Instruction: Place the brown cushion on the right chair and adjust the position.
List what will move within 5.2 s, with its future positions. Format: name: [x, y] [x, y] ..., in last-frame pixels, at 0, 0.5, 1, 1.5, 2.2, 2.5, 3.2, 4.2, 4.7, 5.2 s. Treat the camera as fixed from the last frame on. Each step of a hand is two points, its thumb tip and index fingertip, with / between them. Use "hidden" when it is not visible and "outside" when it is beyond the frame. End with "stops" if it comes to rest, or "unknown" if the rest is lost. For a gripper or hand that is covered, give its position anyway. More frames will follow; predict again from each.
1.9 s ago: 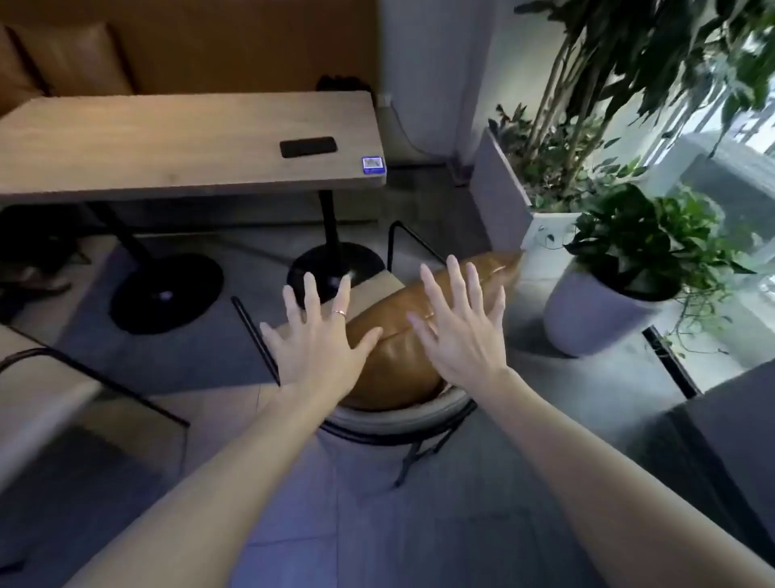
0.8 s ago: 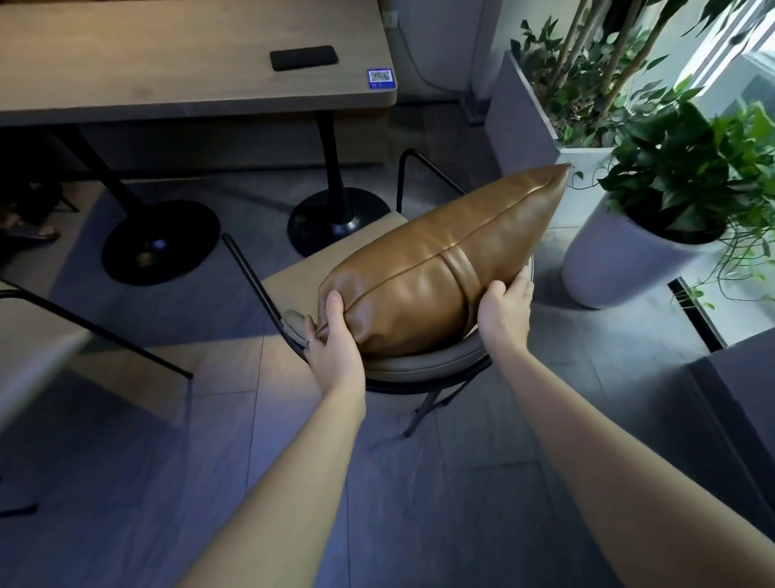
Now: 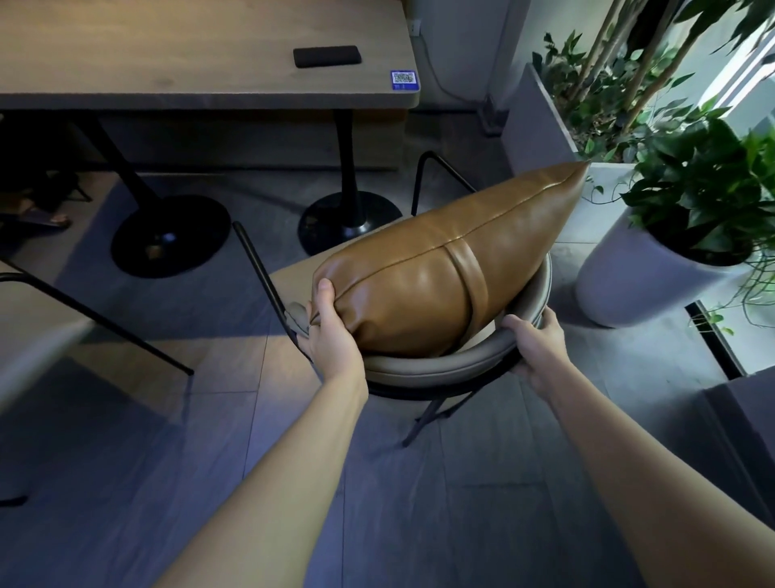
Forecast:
brown leather cushion: [442, 261] [377, 243] [329, 219] [282, 191] [277, 176] [272, 168] [242, 149] [293, 154] [286, 149] [284, 153]
gray padded chair with black frame: [421, 370] [358, 334] [314, 307] [275, 275] [280, 265] [274, 257] [307, 267] [282, 252] [273, 248] [271, 256]
left hand: [322, 279]/[325, 303] [262, 239]/[278, 254] [211, 205]/[237, 222] [179, 158]/[208, 182] [208, 169]/[196, 178] [204, 156]/[194, 167] [349, 173]/[329, 85] [387, 200]/[395, 136] [384, 183]/[385, 119] [384, 182]/[386, 121]
right hand: [501, 320]/[515, 306] [427, 297]/[470, 291] [378, 277]/[427, 278] [336, 246]/[390, 260] [325, 244]/[372, 254] [316, 237]/[364, 250] [376, 220]/[409, 230] [398, 199]/[404, 211] [392, 188]/[400, 195] [393, 195]/[399, 202]

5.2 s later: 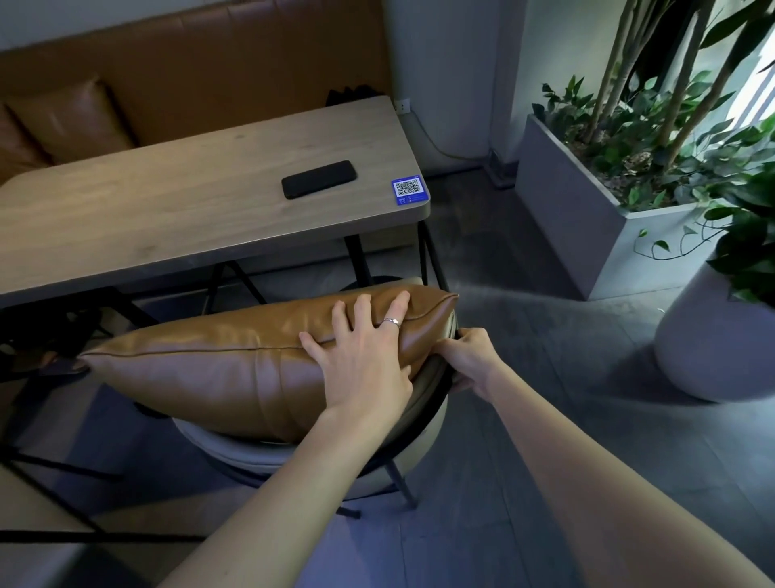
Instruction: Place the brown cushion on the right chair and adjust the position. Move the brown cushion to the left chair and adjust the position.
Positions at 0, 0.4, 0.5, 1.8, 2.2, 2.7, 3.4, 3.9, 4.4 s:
brown leather cushion: [269, 364] [268, 362] [269, 362] [275, 351] [330, 351] [367, 318] stops
gray padded chair with black frame: [279, 455] [278, 453] [279, 454] [337, 446] [170, 448] stops
left hand: [411, 355]/[400, 279] [410, 353]/[399, 278] [411, 354]/[400, 278] [384, 371]/[381, 289] [197, 328]/[182, 267] unknown
right hand: [423, 348]/[432, 350] [424, 342]/[439, 334] [425, 343]/[437, 334] [432, 364]/[435, 354] [384, 330]/[405, 304] unknown

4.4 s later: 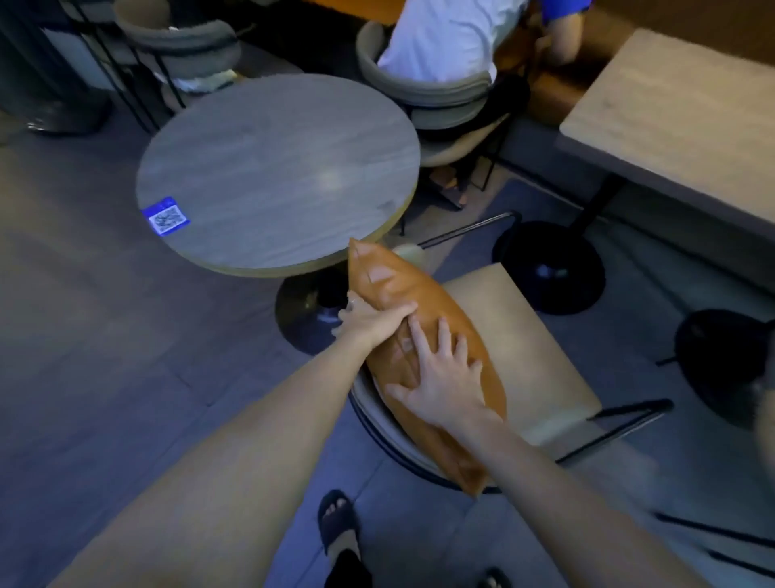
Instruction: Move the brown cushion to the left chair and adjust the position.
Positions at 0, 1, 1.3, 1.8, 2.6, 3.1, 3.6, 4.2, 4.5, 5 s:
tan leather cushion: [424, 346] [422, 350] [431, 359] [431, 358] [511, 321] [573, 310] [601, 299] [611, 293] stops
gray padded chair with black frame: [406, 436] [406, 436] [362, 385] [375, 383] [458, 353] [520, 345] [545, 333] [544, 327] [543, 326] [531, 308]
left hand: [418, 300]/[349, 295] [407, 301]/[353, 293] [403, 300]/[364, 293] [398, 301]/[382, 293] [473, 271]/[435, 275] [533, 267]/[474, 274] [560, 259]/[485, 263] [561, 249]/[512, 262] stops
right hand: [384, 383]/[414, 313] [384, 392]/[419, 362] [371, 409]/[375, 421] [397, 406]/[439, 455] [488, 369]/[544, 405] [562, 360]/[609, 384] [589, 349]/[621, 364] [600, 345]/[623, 363] [600, 343]/[624, 363] [561, 323]/[555, 333]

